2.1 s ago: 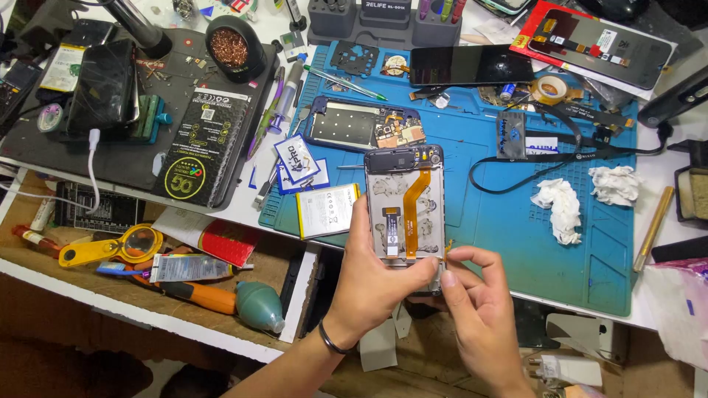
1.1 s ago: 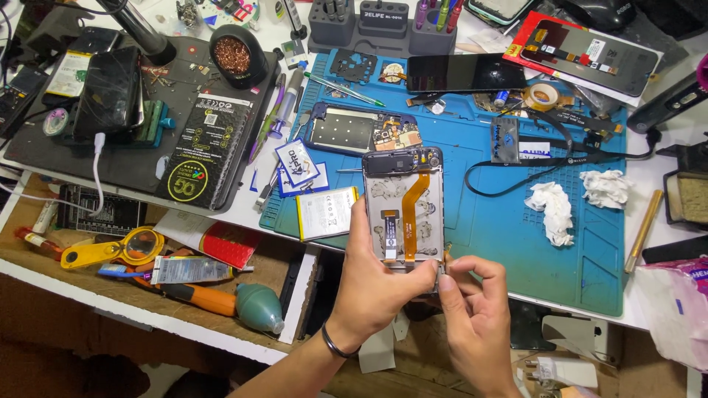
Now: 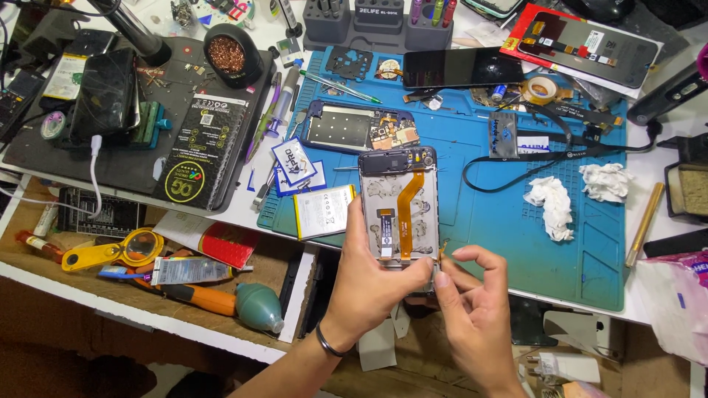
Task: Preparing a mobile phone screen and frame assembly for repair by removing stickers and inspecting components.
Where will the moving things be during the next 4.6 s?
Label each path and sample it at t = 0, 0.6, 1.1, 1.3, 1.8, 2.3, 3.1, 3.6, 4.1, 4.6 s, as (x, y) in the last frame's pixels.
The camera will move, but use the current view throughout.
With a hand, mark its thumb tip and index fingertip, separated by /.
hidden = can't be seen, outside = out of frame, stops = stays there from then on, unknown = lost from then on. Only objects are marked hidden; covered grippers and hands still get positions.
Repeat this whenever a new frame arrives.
phone screen frame with orange flex cable: (400, 219) (399, 222) (406, 225) (404, 232) (404, 244) (395, 228) (396, 226) (425, 221) (464, 217) (463, 215)
left hand: (425, 258)/(395, 197) (424, 257)/(397, 200) (413, 249)/(404, 198) (407, 260)/(400, 199) (406, 287)/(397, 205) (415, 274)/(393, 215) (428, 268)/(399, 208) (426, 251)/(380, 191) (352, 214)/(355, 201) (355, 167)/(359, 153)
right hand: (439, 279)/(453, 260) (436, 281)/(454, 259) (448, 270)/(465, 248) (451, 270)/(465, 248) (457, 277)/(462, 247) (442, 288)/(467, 258) (439, 290)/(457, 257) (463, 268)/(487, 238) (513, 255)/(530, 235) (509, 256)/(528, 236)

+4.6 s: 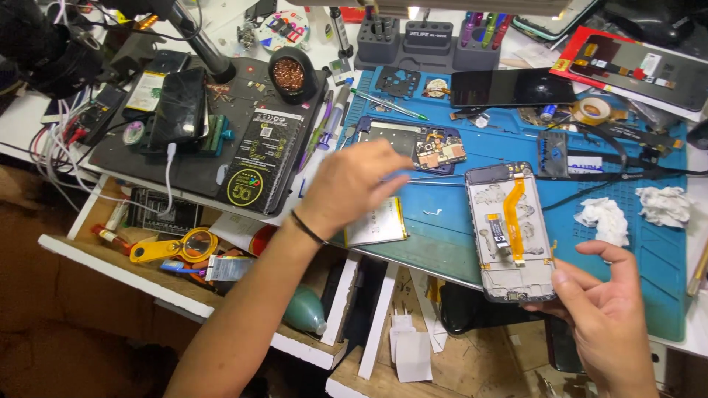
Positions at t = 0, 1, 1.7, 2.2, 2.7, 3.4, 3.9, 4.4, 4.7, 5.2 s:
phone screen frame with orange flex cable: (510, 231) (499, 240) (499, 242) (491, 254) stops
blue-edged APRO packet with small flex cable: (344, 170) (346, 168) (349, 163) (457, 269) (469, 282) (472, 281) (456, 276) (452, 263) (456, 263) (469, 309)
left hand: (406, 180)/(411, 167) (329, 167)/(355, 149) (342, 158)/(342, 156) (434, 265)/(442, 236) (448, 274)/(454, 245) (451, 269)/(453, 269) (444, 262)/(450, 257) (438, 251)/(441, 243) (441, 254)/(443, 242) (455, 295)/(449, 289)
right hand: (559, 275)/(580, 256) (550, 276)/(566, 257) (550, 279)/(565, 259) (535, 287)/(546, 265) (551, 280)/(564, 263) (563, 281)/(571, 264) (561, 285)/(569, 264) (562, 287)/(561, 265) (562, 285)/(562, 265) (475, 331)/(474, 349)

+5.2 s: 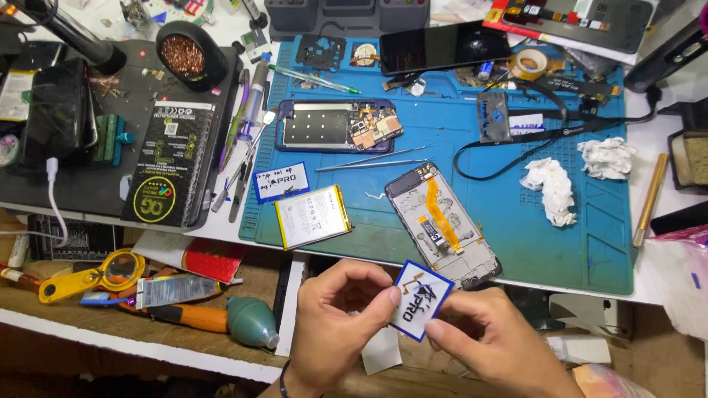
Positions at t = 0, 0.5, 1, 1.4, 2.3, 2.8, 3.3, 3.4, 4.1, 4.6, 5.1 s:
blue-edged APRO packet with small flex cable: (418, 300) (407, 292) (409, 293) (425, 279) (448, 286) (422, 317) (434, 305) (436, 304) (439, 302) (438, 296) (446, 297)
left hand: (399, 291)/(392, 286) (387, 288)/(375, 284) (387, 292)/(376, 286) (395, 303)/(386, 289) (412, 316)/(410, 327) (413, 377)/(402, 357) (402, 335)/(398, 329) (393, 323)/(388, 323) (404, 319)/(399, 302) (393, 290)/(397, 302) (406, 303)/(405, 320)
right hand: (425, 325)/(428, 342) (418, 295)/(394, 304) (422, 297)/(398, 305) (435, 289)/(437, 320) (434, 305)/(433, 312) (396, 315)/(414, 340) (421, 309)/(420, 343) (425, 304)/(417, 348) (446, 295)/(412, 328) (443, 293)/(416, 328) (449, 296)/(419, 342)

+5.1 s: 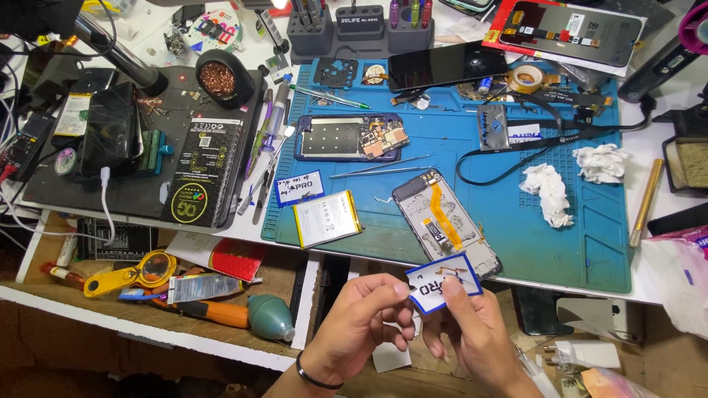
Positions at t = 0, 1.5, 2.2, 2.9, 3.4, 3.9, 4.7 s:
blue-edged APRO packet with small flex cable: (444, 283) (441, 286) (462, 276) (458, 277) (467, 264) (466, 274) (615, 244)
left hand: (408, 288)/(407, 304) (448, 303)/(455, 248) (476, 269)/(475, 267) (492, 272)/(429, 258) (505, 264)/(444, 253) (509, 278)/(437, 252) (428, 304)/(436, 303)
right hand: (445, 281)/(419, 324) (457, 286)/(470, 310) (477, 266)/(472, 282) (458, 273)/(466, 288) (487, 278)/(470, 268) (476, 283)/(480, 264) (605, 260)/(596, 241)

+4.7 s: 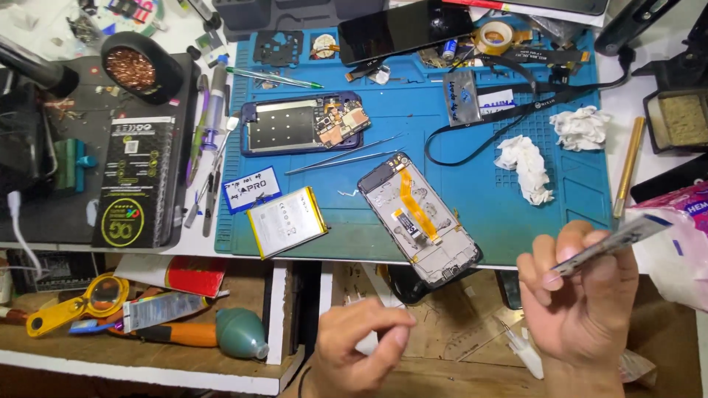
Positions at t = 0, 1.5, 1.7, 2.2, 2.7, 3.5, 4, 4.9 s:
blue-edged APRO packet with small flex cable: (611, 244) (521, 233) (483, 253) (443, 281) (464, 259) (465, 256) (497, 263) (509, 266)
metal tweezers: (342, 159) (342, 159) (342, 159) (342, 159) (342, 159) (342, 159) (342, 156) (437, 295)
left hand: (404, 326)/(413, 323) (415, 321)/(416, 335) (416, 326)/(412, 295) (388, 309)/(389, 301) (211, 185)/(198, 188) (301, 182)/(294, 176) (322, 157)/(315, 166) (468, 320)/(465, 308)
right hand: (600, 263)/(589, 241) (511, 238)/(491, 254) (473, 259)/(478, 297) (441, 283)/(439, 274) (458, 261)/(460, 279) (460, 255)/(448, 266) (495, 257)/(455, 274) (523, 265)/(469, 275)

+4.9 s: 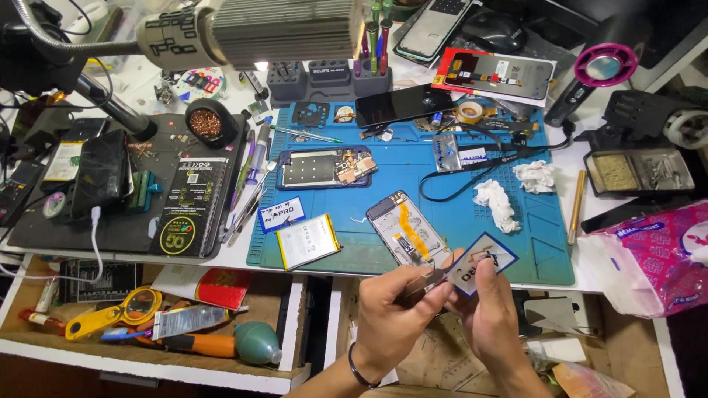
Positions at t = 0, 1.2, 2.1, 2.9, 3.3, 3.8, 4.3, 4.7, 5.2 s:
blue-edged APRO packet with small flex cable: (480, 263) (450, 261) (443, 261) (441, 273) (440, 284) (433, 284) (440, 266) (451, 268) (472, 234)
metal tweezers: (426, 279) (397, 250) (407, 260) (407, 258) (402, 256) (393, 252) (396, 252) (397, 255) (428, 215)
left hand: (445, 286)/(444, 281) (431, 271)/(428, 260) (435, 272)/(412, 292) (443, 286)/(422, 291) (439, 298)/(415, 294) (428, 289)/(404, 285) (431, 270)/(416, 283) (435, 274)/(440, 263) (462, 229)/(460, 228)
right hand: (488, 260)/(452, 273) (436, 281)/(434, 256) (444, 280)/(447, 265) (452, 273)/(444, 283) (446, 290)/(428, 287) (452, 291)/(459, 237) (454, 282)/(456, 302) (468, 275)/(468, 297) (503, 247)/(497, 246)

